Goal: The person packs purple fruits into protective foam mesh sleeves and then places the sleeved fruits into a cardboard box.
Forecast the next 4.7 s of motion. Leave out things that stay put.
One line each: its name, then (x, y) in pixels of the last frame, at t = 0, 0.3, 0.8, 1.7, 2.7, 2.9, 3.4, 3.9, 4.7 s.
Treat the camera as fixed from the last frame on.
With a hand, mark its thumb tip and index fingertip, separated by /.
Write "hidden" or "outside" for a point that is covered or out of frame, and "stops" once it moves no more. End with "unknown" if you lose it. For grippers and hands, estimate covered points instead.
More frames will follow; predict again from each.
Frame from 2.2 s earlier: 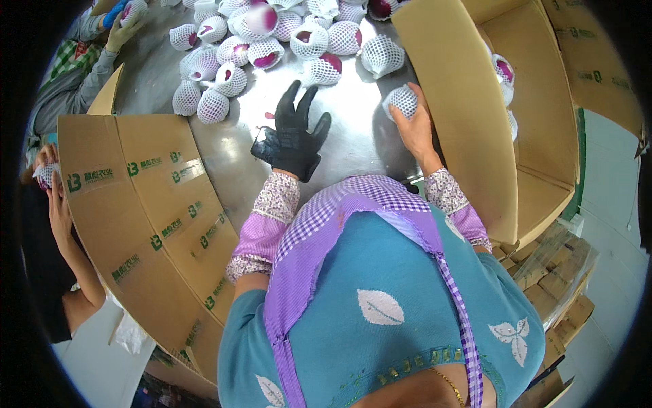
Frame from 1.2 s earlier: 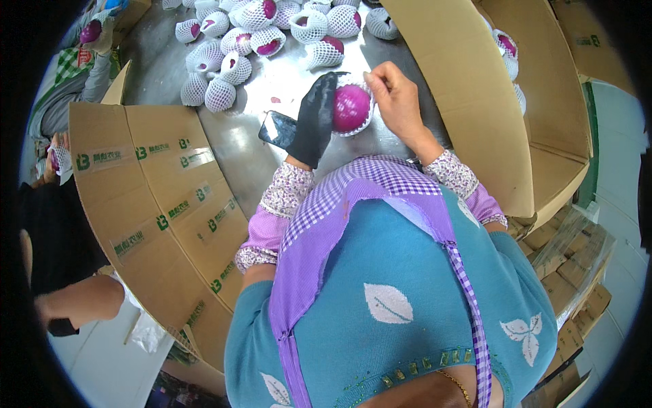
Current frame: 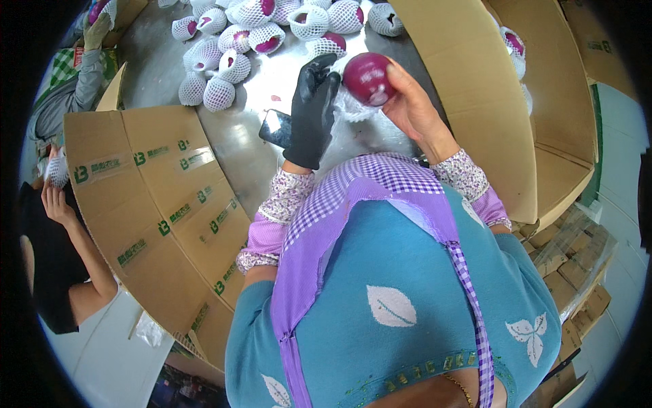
purple fruit in white foam sleeve: (368, 81) (376, 76) (336, 86) (342, 98) (339, 74) (360, 68) (373, 69) (377, 58) (545, 79)
left hand: (334, 82)/(335, 62) (329, 81)/(334, 59) (297, 85)/(320, 67) (303, 81)/(345, 75) (335, 79)/(317, 56) (340, 72)/(321, 50) (328, 65)/(323, 63) (356, 77)/(347, 67) (361, 95)/(358, 83)
right hand: (389, 65)/(365, 55) (407, 51)/(363, 57) (373, 86)/(366, 68) (388, 52)/(372, 56) (357, 108)/(366, 70) (357, 99)/(378, 45) (367, 81)/(380, 46) (399, 56)/(391, 44) (549, 86)/(562, 64)

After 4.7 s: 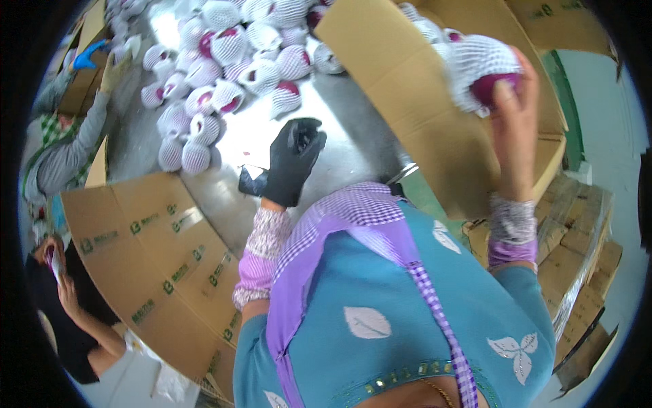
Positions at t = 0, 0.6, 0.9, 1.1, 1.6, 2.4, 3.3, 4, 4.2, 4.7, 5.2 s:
purple fruit in white foam sleeve: (484, 74) (469, 77) (469, 77) (469, 77) (469, 77) (469, 77) (469, 77) (469, 77) hidden hidden hidden
purple fruit in white foam sleeve: (285, 98) (282, 99) (293, 114) (298, 121) (285, 128) (318, 107) (322, 111) (370, 103) (496, 66) (463, 81) hidden
purple fruit in white foam sleeve: (328, 57) (328, 57) (328, 57) (328, 57) (328, 57) (328, 57) (328, 57) (328, 57) (328, 57) (332, 55) (308, 118)
left hand: (320, 138)/(316, 126) (299, 106)/(277, 93) (304, 129)/(270, 101) (313, 134)/(283, 106) (254, 127)/(289, 107) (293, 128)/(285, 115) (305, 126)/(294, 117) (302, 132)/(304, 125) (306, 107)/(296, 93) (330, 68)/(326, 46) (304, 123)/(295, 114)
right hand: (491, 79)/(502, 50) (456, 88)/(454, 49) (326, 109)/(324, 105) (319, 107)/(317, 105) (349, 84)/(336, 87) (326, 110)/(326, 84) (317, 126)/(325, 92) (373, 113)/(386, 67) (509, 70)/(515, 51) (469, 74)/(472, 49) (323, 133)/(324, 102)

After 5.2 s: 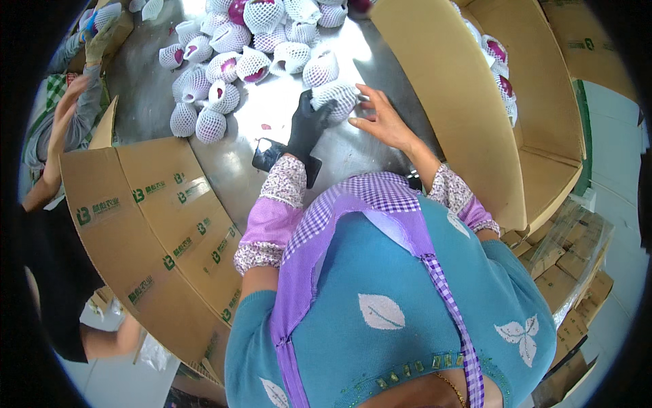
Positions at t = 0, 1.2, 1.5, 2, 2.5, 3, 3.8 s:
purple fruit in white foam sleeve: (334, 101) (320, 115) (348, 105) (356, 98) (361, 99) (358, 105) (357, 113)
left hand: (329, 104)/(319, 95) (295, 104)/(328, 93) (320, 108)/(319, 90) (319, 104)/(321, 97) (324, 100)/(324, 99) (320, 95)/(324, 94) (335, 112)/(333, 97)
right hand: (350, 119)/(354, 87) (364, 83)/(356, 78) (342, 123)/(346, 77) (371, 99)/(365, 68) (363, 113)/(370, 67) (363, 117)/(366, 72) (354, 135)/(352, 72)

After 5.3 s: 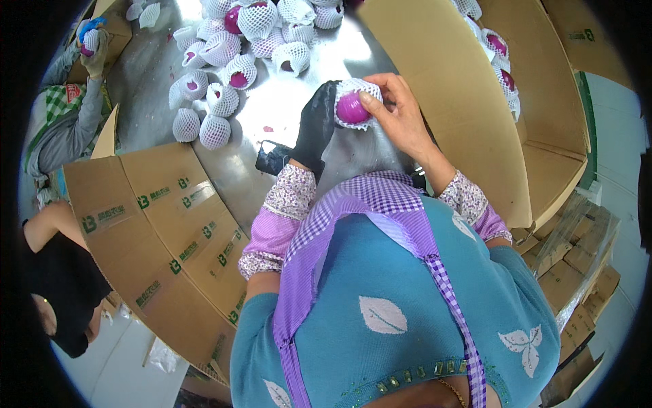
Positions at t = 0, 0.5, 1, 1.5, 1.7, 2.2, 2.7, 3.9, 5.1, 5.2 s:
purple fruit in white foam sleeve: (356, 104) (341, 115) (350, 104) (356, 106) (359, 107) (357, 99) (327, 101) (506, 52) hidden hidden
purple fruit in white foam sleeve: (291, 58) (291, 58) (291, 58) (291, 58) (291, 58) (291, 58) (291, 58) (287, 60) (354, 103) (359, 101)
left hand: (332, 95)/(340, 87) (326, 116)/(339, 93) (330, 101)/(329, 86) (329, 97)/(332, 82) (315, 92)/(325, 92) (333, 98)/(337, 82) (285, 94)/(327, 82) (300, 72)/(271, 53) (321, 98)/(318, 77) (320, 99)/(319, 77)
right hand: (363, 96)/(367, 85) (378, 78)/(369, 84) (350, 124)/(355, 78) (350, 124)/(357, 81) (379, 99)/(363, 78) (361, 111)/(367, 65) (378, 96)/(368, 73) (512, 47)/(510, 42) (359, 119)/(367, 67) (370, 111)/(367, 66)

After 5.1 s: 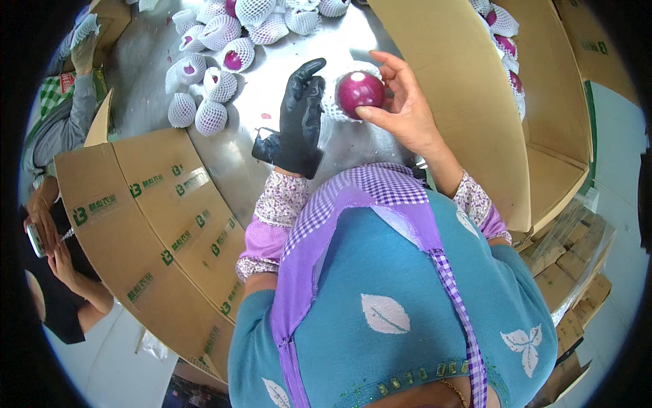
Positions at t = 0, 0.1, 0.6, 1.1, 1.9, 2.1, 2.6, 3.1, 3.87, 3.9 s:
purple fruit in white foam sleeve: (358, 93) (362, 91) (360, 91) (350, 100) (340, 92) (346, 93) (354, 94) (374, 103) (538, 95) (538, 96)
left hand: (323, 87)/(321, 64) (322, 87)/(322, 64) (322, 89)/(323, 82) (340, 100)/(332, 78) (324, 94)/(330, 76) (321, 89)/(332, 73) (334, 86)/(330, 73) (347, 97)/(355, 75) (240, 90)/(207, 81) (242, 87)/(208, 75)
right hand: (361, 110)/(373, 57) (374, 103)/(372, 55) (362, 107)/(372, 56) (368, 88)/(368, 79) (395, 68)/(378, 66) (393, 69)/(376, 68) (349, 120)/(362, 69) (359, 131)/(372, 57) (536, 94)/(546, 89) (534, 93)/(544, 88)

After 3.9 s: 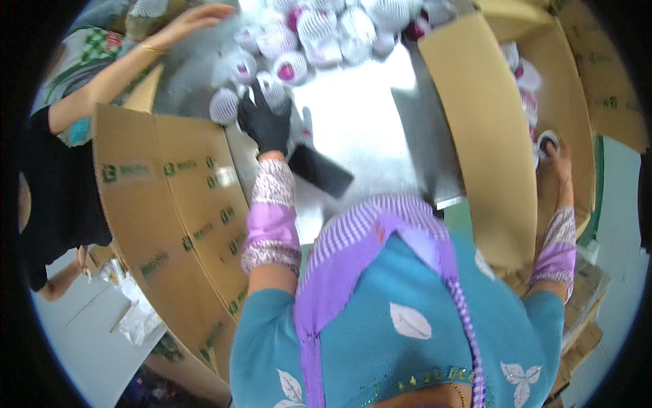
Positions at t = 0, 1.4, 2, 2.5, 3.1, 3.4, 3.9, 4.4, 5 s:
purple fruit in white foam sleeve: (267, 92) (372, 117) (394, 120) (417, 124) (426, 129) (526, 159) (533, 134) hidden hidden
purple fruit in white foam sleeve: (289, 68) (289, 68) (289, 68) (289, 68) (289, 68) (289, 68) (286, 69) (354, 117) (391, 134)
left hand: (282, 104)/(252, 85) (346, 111)/(364, 92) (397, 135)/(385, 95) (369, 116)/(371, 105) (395, 143)/(396, 127) (379, 148)/(382, 131) (308, 73)/(281, 55) (327, 101)/(351, 95) (397, 144)/(376, 108)
right hand: (544, 142)/(553, 137) (416, 109)/(409, 111) (411, 119)/(409, 95) (439, 115)/(416, 99) (410, 125)/(413, 103) (533, 155)/(537, 129) (523, 140)/(530, 130) (410, 137)/(412, 110) (410, 119)/(408, 117)

